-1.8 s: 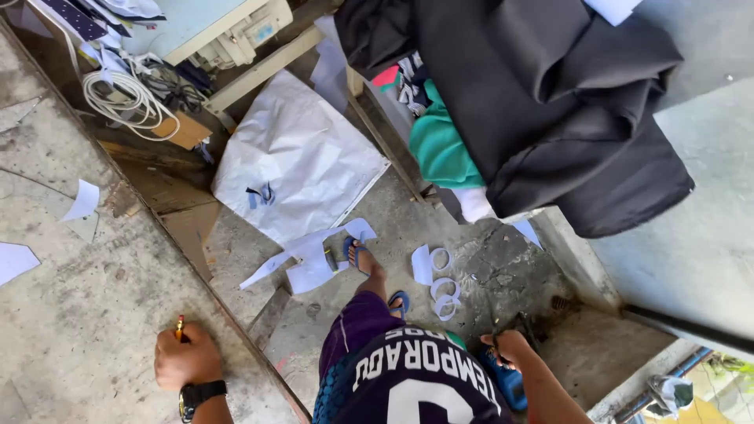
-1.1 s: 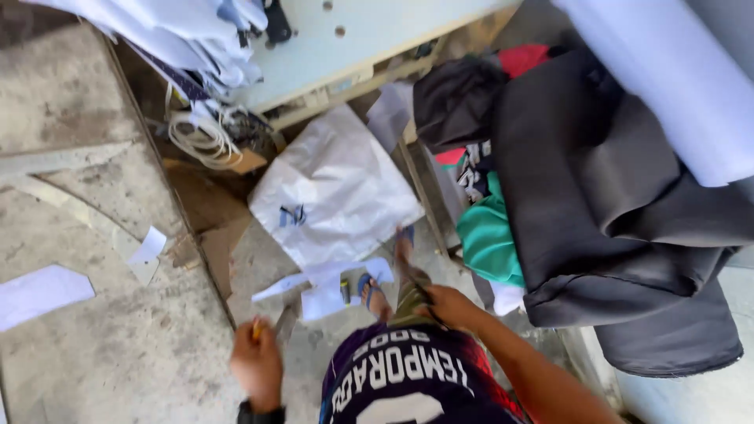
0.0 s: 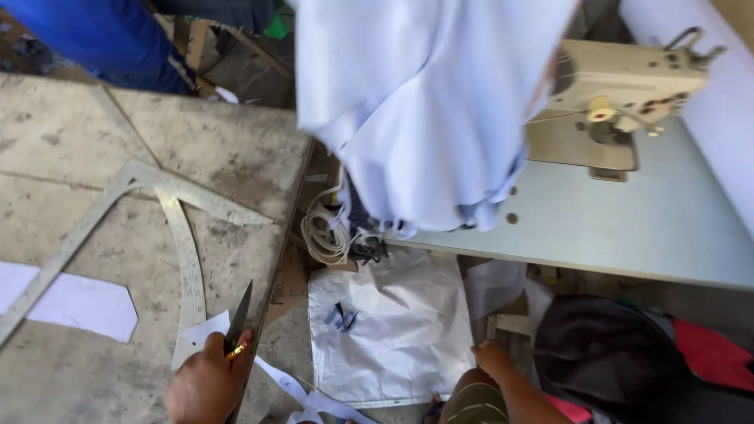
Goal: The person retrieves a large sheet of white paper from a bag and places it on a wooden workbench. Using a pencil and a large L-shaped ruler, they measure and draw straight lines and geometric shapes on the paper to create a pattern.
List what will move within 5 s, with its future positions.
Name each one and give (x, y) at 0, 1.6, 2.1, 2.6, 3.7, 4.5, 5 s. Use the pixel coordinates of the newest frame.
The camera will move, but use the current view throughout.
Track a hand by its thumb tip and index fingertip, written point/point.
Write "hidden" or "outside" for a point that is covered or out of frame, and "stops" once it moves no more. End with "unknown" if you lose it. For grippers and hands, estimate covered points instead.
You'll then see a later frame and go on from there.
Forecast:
large white paper sheet: (492, 286) (491, 275) (475, 294) (502, 344) outside outside outside
black-handled scissors: (233, 336) hidden hidden (236, 316) outside outside outside
yellow pencil: (236, 351) hidden hidden (225, 345) outside outside outside
right hand: (472, 342)/(477, 348) (504, 276)/(510, 278) (481, 288)/(486, 287) (525, 381)/(526, 394) outside outside outside

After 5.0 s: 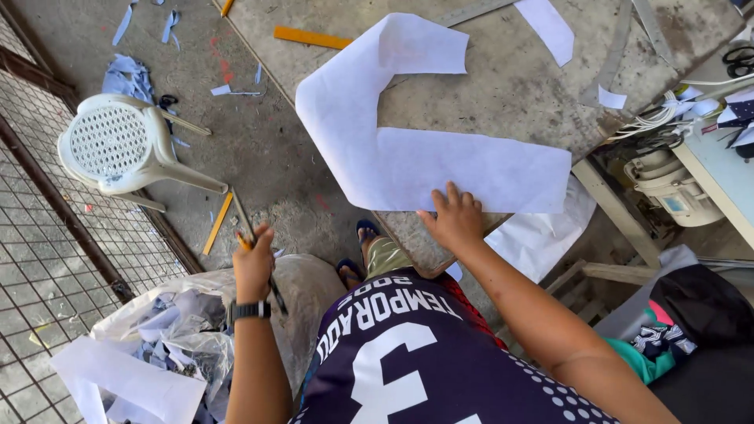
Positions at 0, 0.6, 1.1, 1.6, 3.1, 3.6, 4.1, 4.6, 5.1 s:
large white paper sheet: (377, 159) (359, 117) (329, 54) (315, 48) outside outside outside outside outside
black-handled scissors: (256, 247) (218, 291) (158, 212) (109, 130) hidden hidden outside outside outside
yellow pencil: (244, 243) (206, 296) (150, 217) (98, 131) hidden hidden hidden outside outside
left hand: (270, 233)/(269, 228) (231, 275)/(234, 268) (177, 208)/(182, 206) (128, 124)/(138, 129) unknown
right hand: (420, 212)/(436, 191) (373, 153)/(388, 122) (329, 72)/(349, 43) (313, 47)/(325, 29) outside outside outside outside outside

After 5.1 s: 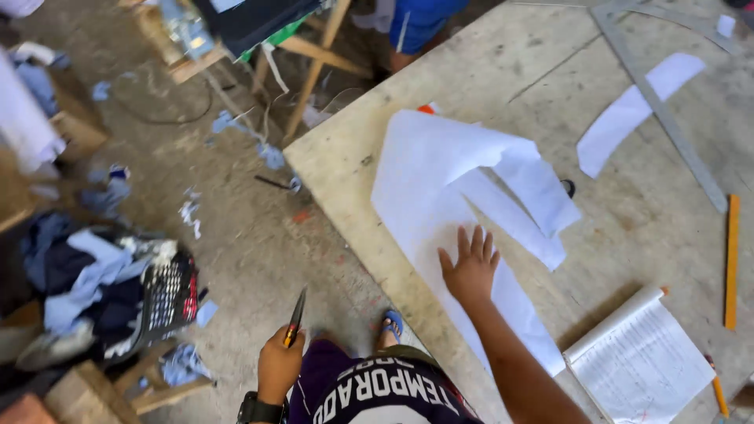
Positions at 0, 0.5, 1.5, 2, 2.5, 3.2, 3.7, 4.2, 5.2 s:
large white paper sheet: (436, 194) (402, 208) (409, 175) (395, 183) stops
black-handled scissors: (293, 325) (338, 167) (380, 200) (376, 200) (375, 200) (463, 198) (584, 201) (574, 201) (558, 199)
yellow pencil: (289, 338) (336, 142) (396, 213) (386, 217) (389, 216) (471, 208) (597, 211) (584, 207) (620, 292)
metal L-shaped ruler: (630, 65) (630, 65) (630, 65) (630, 65) (639, 49) (635, 155) (657, 203) (679, 249) (433, 165)
left hand: (303, 331)/(303, 343) (363, 150)/(351, 157) (398, 202)/(398, 168) (393, 205)/(395, 170) (397, 206)/(395, 171) (468, 199)/(474, 194) (593, 207)/(584, 205) (573, 210)/(575, 193) (358, 235)/(359, 206)
right hand: (441, 252)/(459, 231) (421, 258)/(438, 233) (571, 204)/(576, 206) unknown

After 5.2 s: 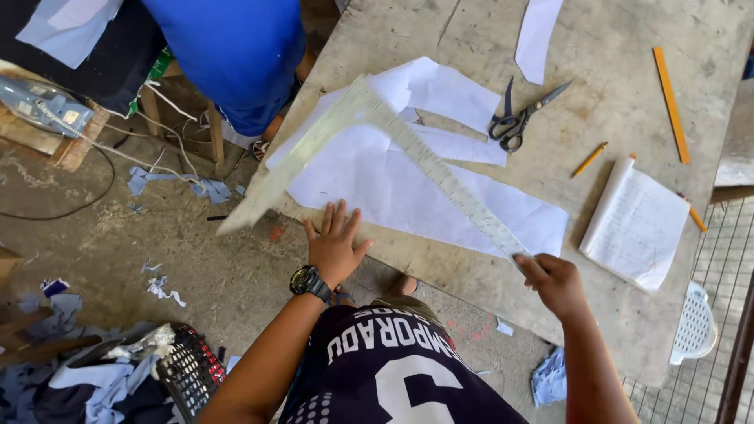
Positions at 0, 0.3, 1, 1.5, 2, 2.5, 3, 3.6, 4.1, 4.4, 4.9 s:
yellow pencil: (589, 160) (589, 160) (589, 160) (589, 160) (589, 160) (589, 160) (589, 160) (589, 160) (603, 170) (587, 182) (575, 264)
metal L-shaped ruler: (412, 141) (411, 191) (430, 192) (461, 174) (444, 226) (419, 223) (415, 216) (400, 214) (406, 219) stops
left hand: (369, 238)/(356, 210) (361, 259)/(353, 237) (367, 201)/(349, 178) (438, 238)/(420, 213) (434, 263)/(419, 235) (427, 262)/(406, 238) (426, 243)/(409, 214) (437, 248)/(422, 216) (446, 252)/(432, 217) (444, 254)/(433, 220) (439, 253)/(428, 221)
right hand: (520, 258)/(524, 277) (499, 259)/(515, 263) (525, 261)/(537, 258) (561, 269)/(583, 258) (519, 277)/(526, 263) (500, 269)/(509, 256) (506, 264)/(514, 252) (506, 211)/(514, 202) (596, 186)/(593, 182) (583, 197)/(580, 184) (566, 253)/(568, 244)

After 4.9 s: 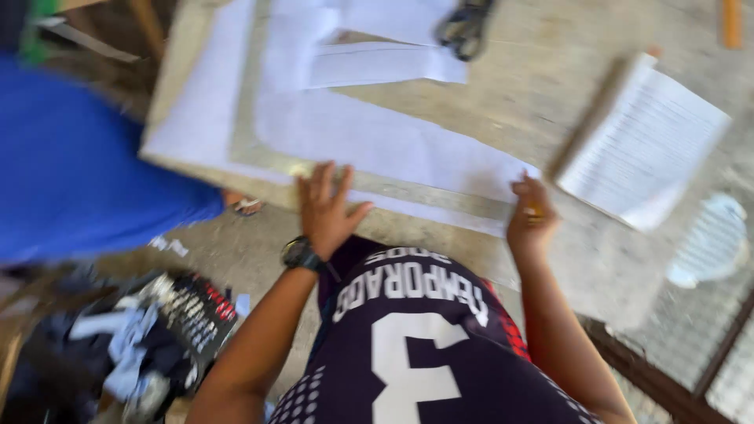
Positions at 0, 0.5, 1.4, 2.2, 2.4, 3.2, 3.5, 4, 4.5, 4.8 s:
yellow pencil: (530, 206) (518, 219) (528, 232) (526, 242) (496, 242) (540, 250) (547, 249) (555, 254) (545, 251) (540, 246)
metal L-shaped ruler: (318, 173) (317, 171) (318, 170) (323, 172) (328, 173) (341, 181) (347, 178) (365, 182) (357, 176) (348, 170)
left hand: (372, 203)/(352, 168) (370, 201)/(350, 168) (369, 197)/(346, 162) (371, 198)/(353, 163) (377, 199)/(369, 165) (419, 210)/(422, 186) (422, 204)/(426, 185) (426, 206)/(431, 186) (424, 204)/(429, 183) (422, 199)/(426, 178)
right hand: (525, 190)/(526, 179) (497, 214)/(505, 199) (500, 226)/(514, 214) (518, 229)/(536, 210) (486, 228)/(492, 209) (516, 236)/(536, 223) (522, 234)/(544, 220) (536, 239)/(557, 225) (528, 238)/(545, 226) (521, 234)/(536, 219)

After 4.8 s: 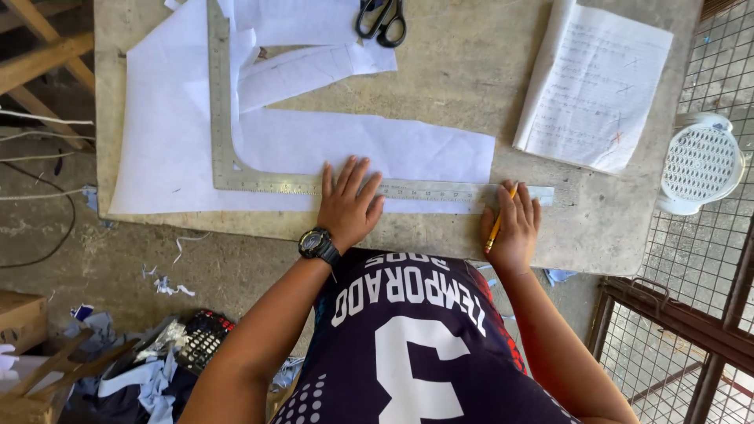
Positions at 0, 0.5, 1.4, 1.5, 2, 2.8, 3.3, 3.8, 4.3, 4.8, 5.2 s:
yellow pencil: (501, 218) (499, 244) (448, 236) (442, 232) (438, 230) (427, 229) (391, 229) (218, 216) (218, 221) (312, 206) (311, 197)
left hand: (382, 196)/(380, 174) (384, 198)/(382, 177) (388, 201)/(382, 182) (388, 201)/(382, 182) (389, 200)/(382, 182) (301, 199)/(305, 185) (210, 187)/(217, 174) (225, 219)/(214, 174) (218, 212)/(211, 172) (224, 219)/(199, 167) (221, 205)/(190, 161)
right hand: (489, 208)/(499, 190) (491, 227)/(492, 214) (438, 216)/(433, 204) (426, 216)/(425, 209) (421, 212)/(421, 213) (418, 209)/(418, 200) (387, 204)/(381, 199) (208, 212)/(207, 202) (206, 214)/(212, 208) (318, 211)/(315, 183) (319, 197)/(319, 174)

